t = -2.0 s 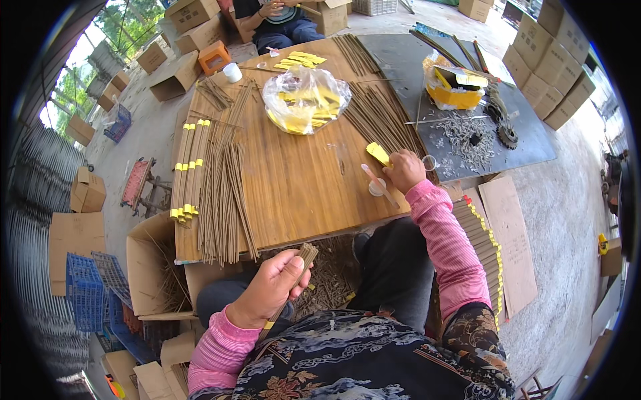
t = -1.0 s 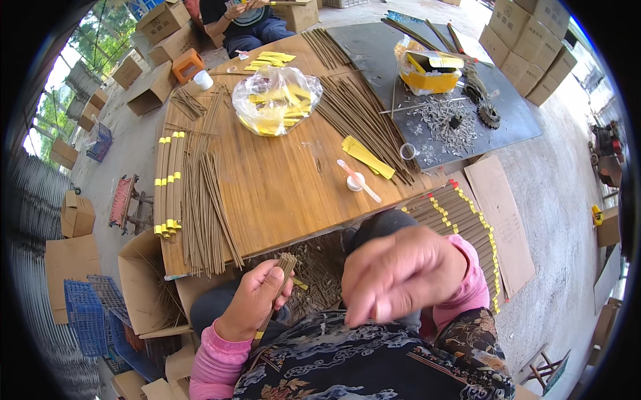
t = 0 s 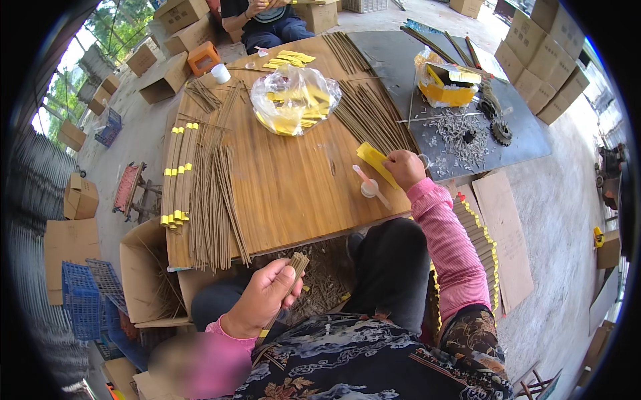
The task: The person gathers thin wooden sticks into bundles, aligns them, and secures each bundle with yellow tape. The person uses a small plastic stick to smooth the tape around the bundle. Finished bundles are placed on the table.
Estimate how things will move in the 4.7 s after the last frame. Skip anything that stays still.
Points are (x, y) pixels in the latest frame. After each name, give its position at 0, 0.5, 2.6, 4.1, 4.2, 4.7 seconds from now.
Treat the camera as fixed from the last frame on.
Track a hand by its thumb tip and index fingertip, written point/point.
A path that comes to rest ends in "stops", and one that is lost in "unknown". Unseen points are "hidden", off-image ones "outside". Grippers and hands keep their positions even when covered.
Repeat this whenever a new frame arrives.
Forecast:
bundle of thin wooden sticks: (279, 302) (267, 317) (269, 342) (286, 343) (286, 342) (289, 347)
yellow tape strip: (375, 158) (374, 158) (271, 312) (282, 316) (281, 313) (302, 327)
left hand: (292, 267)/(303, 276) (279, 282)/(294, 287) (260, 319)/(283, 320) (293, 334)/(279, 286) (295, 332)/(281, 286) (303, 333)/(295, 288)
right hand: (385, 164)/(390, 162) (390, 163)/(388, 155) (278, 322)/(294, 313) (306, 340)/(295, 327) (306, 335)/(298, 325) (313, 341)/(301, 334)

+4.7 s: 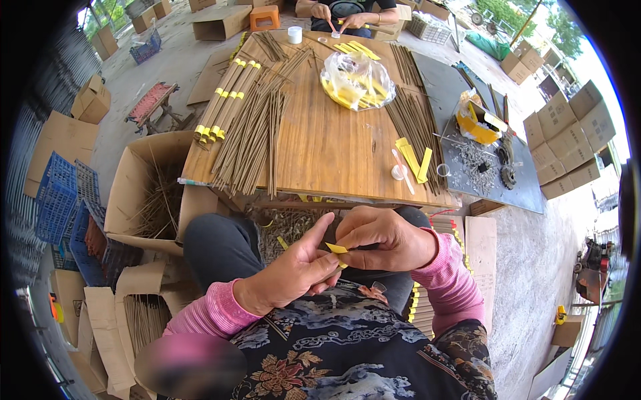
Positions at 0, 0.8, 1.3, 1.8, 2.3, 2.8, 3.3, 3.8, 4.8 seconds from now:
bundle of thin wooden sticks: (316, 270) (318, 276) (316, 279) (318, 232) (342, 230) (341, 238) (336, 232) (338, 208) (326, 228)
yellow tape strip: (338, 251) (342, 270) (342, 281) (339, 224) (349, 225) (346, 229) (345, 215) (347, 187) (317, 171)
small pink plastic stick: (404, 171) (404, 171) (404, 171) (404, 171) (404, 171) (404, 171) (404, 171) (398, 172) (331, 197)
left hand: (336, 258)/(333, 219) (326, 238)/(345, 227) (339, 250)/(352, 224) (337, 225)/(317, 176) (344, 227)/(346, 201) (340, 226)/(356, 205) (345, 214)/(353, 209) (341, 183)/(346, 175) (302, 166)/(324, 154)
right hand: (349, 263)/(341, 253) (357, 265)/(342, 256) (358, 273)/(345, 263) (348, 265)/(363, 207) (360, 235)/(369, 225) (354, 246)/(364, 204) (346, 231)/(351, 179) (402, 182)/(412, 190) (345, 221)/(347, 192)

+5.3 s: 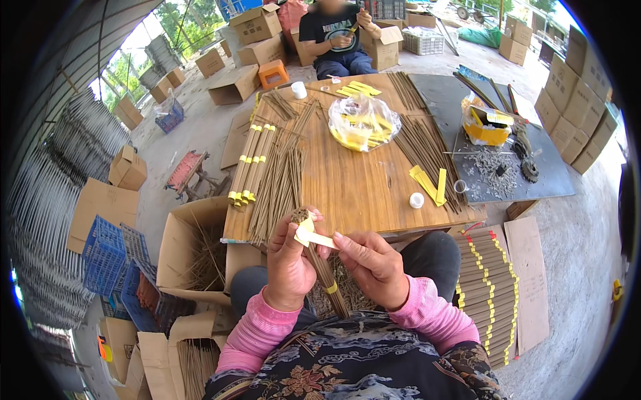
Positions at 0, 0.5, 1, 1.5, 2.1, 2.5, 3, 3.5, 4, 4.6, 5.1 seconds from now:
bundle of thin wooden sticks: (324, 275) (325, 281) (322, 277) (323, 278) (320, 277) (321, 277) (322, 274) (320, 273) (320, 261) (332, 245) (332, 259)
yellow tape strip: (304, 231) (309, 243) (305, 237) (304, 236) (298, 235) (300, 236) (303, 232) (298, 229) (292, 217) (329, 214) (339, 241)
small pink plastic stick: (330, 243) (335, 258) (334, 258) (327, 246) (336, 240) (334, 237) (336, 235) (336, 233) (400, 189) (414, 196) (418, 197)
left hand: (290, 228)/(311, 213) (295, 241)/(319, 222) (289, 235)/(317, 217) (287, 233)/(314, 215) (279, 232)/(306, 221) (282, 232)/(310, 217) (285, 229)/(313, 217) (281, 226)/(311, 215) (274, 218)/(303, 213) (326, 214)/(332, 207) (330, 240)/(342, 230)
right hand: (345, 260)/(337, 238) (348, 259)/(338, 262) (351, 257)/(344, 262) (342, 259)/(336, 240) (351, 255)/(347, 236) (352, 247)/(349, 232) (352, 245)/(350, 230) (354, 245)/(352, 227) (407, 208)/(411, 199) (420, 200)/(421, 196) (328, 266)/(326, 219)

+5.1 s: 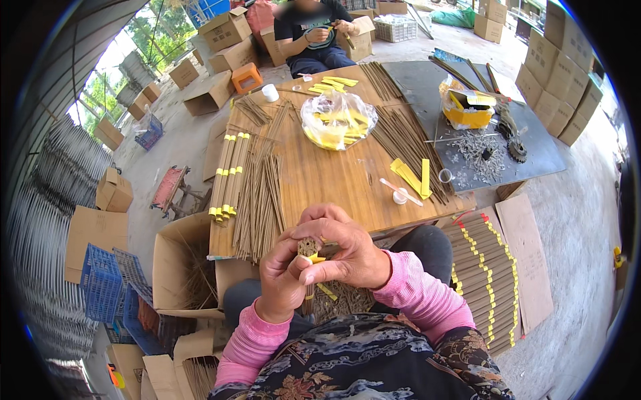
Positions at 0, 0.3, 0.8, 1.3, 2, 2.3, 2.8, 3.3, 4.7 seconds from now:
bundle of thin wooden sticks: (309, 279) (305, 303) (298, 317) (298, 307) (295, 296) (285, 298) (280, 224) (345, 201) (274, 262)
yellow tape strip: (314, 259) (303, 281) (294, 291) (298, 271) (291, 249) (278, 249) (162, 209) (321, 278) (342, 308)
left hand: (304, 260)/(317, 245) (290, 285)/(314, 268) (274, 289)/(314, 272) (286, 265)/(310, 252) (273, 240)/(311, 234) (254, 244)/(296, 227) (159, 216)/(173, 198) (244, 242)/(248, 219) (232, 215)/(239, 201)
right hand: (305, 287)/(298, 237) (305, 302)/(291, 262) (308, 299)/(287, 272) (298, 281)/(283, 257) (306, 252)/(286, 228) (302, 244)/(283, 214) (295, 274)/(294, 224) (321, 234)/(315, 212) (277, 289)/(272, 249)

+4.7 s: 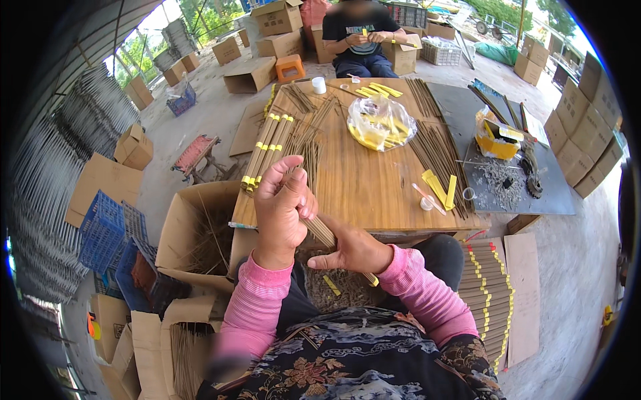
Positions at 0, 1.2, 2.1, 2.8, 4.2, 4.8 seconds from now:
bundle of thin wooden sticks: (319, 228) (320, 241) (361, 255) (363, 270) (346, 251) (339, 268)
yellow tape strip: (374, 282) hidden hidden (339, 302) hidden hidden
yellow tape strip: (451, 192) (451, 192) (451, 192) (451, 192) (435, 188) (353, 246)
left hand: (297, 171)/(303, 162) (330, 215)/(324, 191) (377, 253)/(376, 239) (375, 241)/(380, 257) (365, 228)/(367, 238) (352, 249)/(357, 237)
right hand: (311, 257)/(312, 219) (319, 243)/(317, 227) (373, 232)/(378, 232) (385, 250)/(378, 232) (438, 192)/(434, 188) (361, 249)/(365, 255)

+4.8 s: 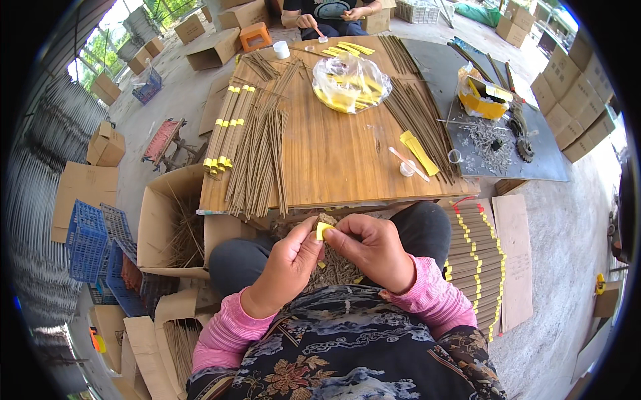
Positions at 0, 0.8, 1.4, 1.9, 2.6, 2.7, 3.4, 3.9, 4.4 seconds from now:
bundle of thin wooden sticks: (307, 258) (308, 263) (316, 258) (327, 268) (340, 277) (339, 275) (332, 267) (334, 266) (329, 256)
yellow tape strip: (322, 230) (325, 235) (329, 228) (326, 229) (349, 250) (346, 245) (350, 241) (352, 240) (345, 225)
left hand: (319, 236)/(326, 219) (314, 230)/(332, 242) (322, 232)/(331, 223) (342, 255)/(339, 215) (359, 259)/(342, 219) (357, 258)/(341, 218) (342, 247)/(328, 212) (346, 244)/(331, 212) (338, 236)/(313, 203)
right hand: (331, 235)/(337, 240) (332, 240)/(339, 246) (338, 236)/(346, 227) (353, 259)/(347, 255) (367, 268)/(359, 258) (366, 267)/(352, 250) (356, 256)/(368, 249) (357, 252)/(369, 249) (352, 239)/(362, 237)

